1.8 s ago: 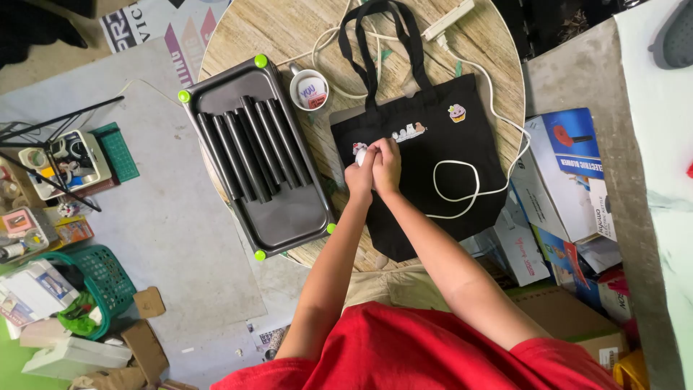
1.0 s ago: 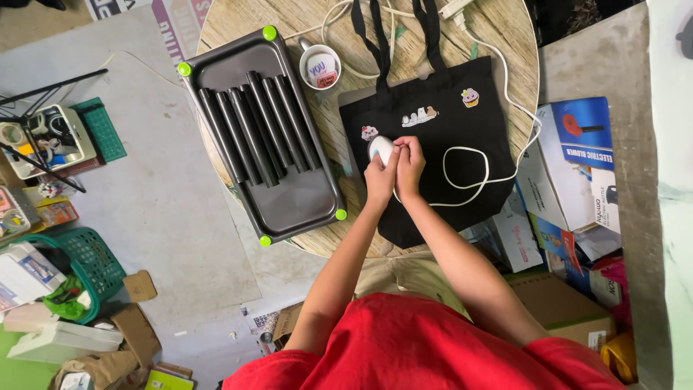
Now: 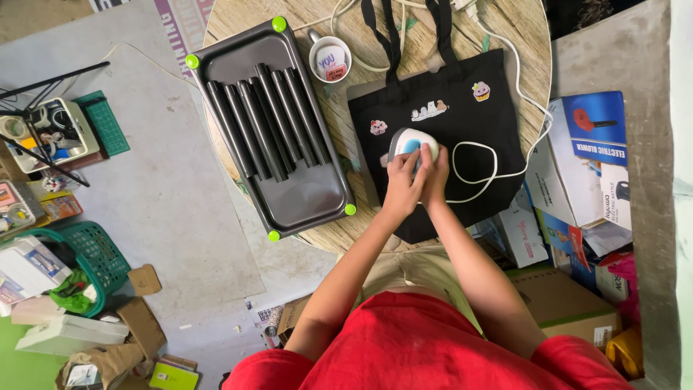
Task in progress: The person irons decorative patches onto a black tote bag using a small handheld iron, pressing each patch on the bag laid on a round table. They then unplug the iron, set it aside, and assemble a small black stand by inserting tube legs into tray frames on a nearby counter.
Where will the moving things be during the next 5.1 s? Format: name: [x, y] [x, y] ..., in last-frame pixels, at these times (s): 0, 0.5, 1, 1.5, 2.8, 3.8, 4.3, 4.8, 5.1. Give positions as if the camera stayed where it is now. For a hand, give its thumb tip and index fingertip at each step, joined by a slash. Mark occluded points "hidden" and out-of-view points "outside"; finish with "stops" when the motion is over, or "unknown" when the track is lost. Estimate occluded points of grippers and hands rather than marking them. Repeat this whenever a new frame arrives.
small white and blue handheld iron: [414, 149] [432, 164] [430, 166] [411, 149] [388, 153] [398, 145] [383, 128] [381, 128] [390, 128]
left hand: [425, 168]/[417, 150] [382, 159]/[384, 154] [379, 164]/[379, 158] [379, 173]/[375, 157] [375, 179]/[369, 161] [377, 175]/[367, 157] [385, 173]/[374, 153] stops
right hand: [426, 146]/[426, 144] [459, 158]/[440, 152] [458, 155]/[442, 152] [403, 147]/[419, 135] [378, 151]/[396, 141] [391, 147]/[406, 137] [372, 117]/[386, 118] [369, 120]/[385, 118] [379, 112]/[392, 116]

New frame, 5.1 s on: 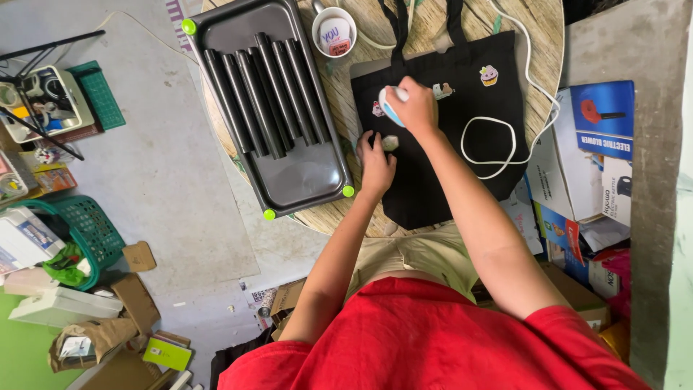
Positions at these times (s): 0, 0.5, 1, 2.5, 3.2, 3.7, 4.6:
small white and blue handheld iron: [395, 105] [392, 109] [409, 138] [393, 137] stops
left hand: [391, 157]/[378, 133] [390, 155]/[376, 133] [383, 147]/[378, 146] [421, 146]/[425, 139] [416, 151]/[425, 139] stops
right hand: [385, 88]/[398, 93] [381, 95]/[397, 98] [413, 116]/[421, 128] [402, 137]/[408, 132] [398, 134]/[402, 134] stops

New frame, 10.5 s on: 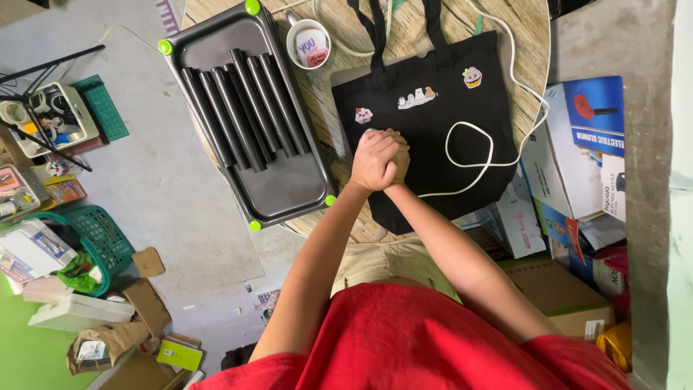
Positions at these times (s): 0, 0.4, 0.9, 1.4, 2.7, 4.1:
small white and blue handheld iron: [376, 143] [376, 147] [378, 153] [383, 157] [380, 157] [377, 161]
left hand: [394, 162]/[401, 146] [376, 153]/[361, 133] [365, 177]/[354, 159] [368, 183]/[358, 163] [372, 194]/[361, 169] [369, 196]/[360, 172]
right hand: [377, 136]/[384, 138] [367, 133]/[381, 142] [365, 136]/[384, 143] [372, 140]/[389, 147] [366, 144]/[384, 145] [362, 157]/[382, 150]

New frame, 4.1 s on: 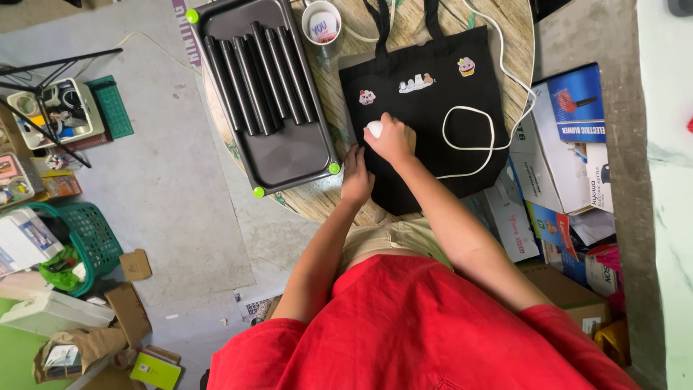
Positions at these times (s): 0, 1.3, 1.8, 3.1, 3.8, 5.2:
small white and blue handheld iron: [379, 133] [396, 119] [407, 126] stops
left hand: [370, 172]/[362, 147] [372, 167]/[362, 145] [375, 145]/[374, 124] [373, 131]/[374, 120] [373, 132]/[373, 118] [376, 125]/[373, 125]
right hand: [365, 129]/[384, 124] [383, 111]/[401, 114] [394, 118]/[412, 123] stops

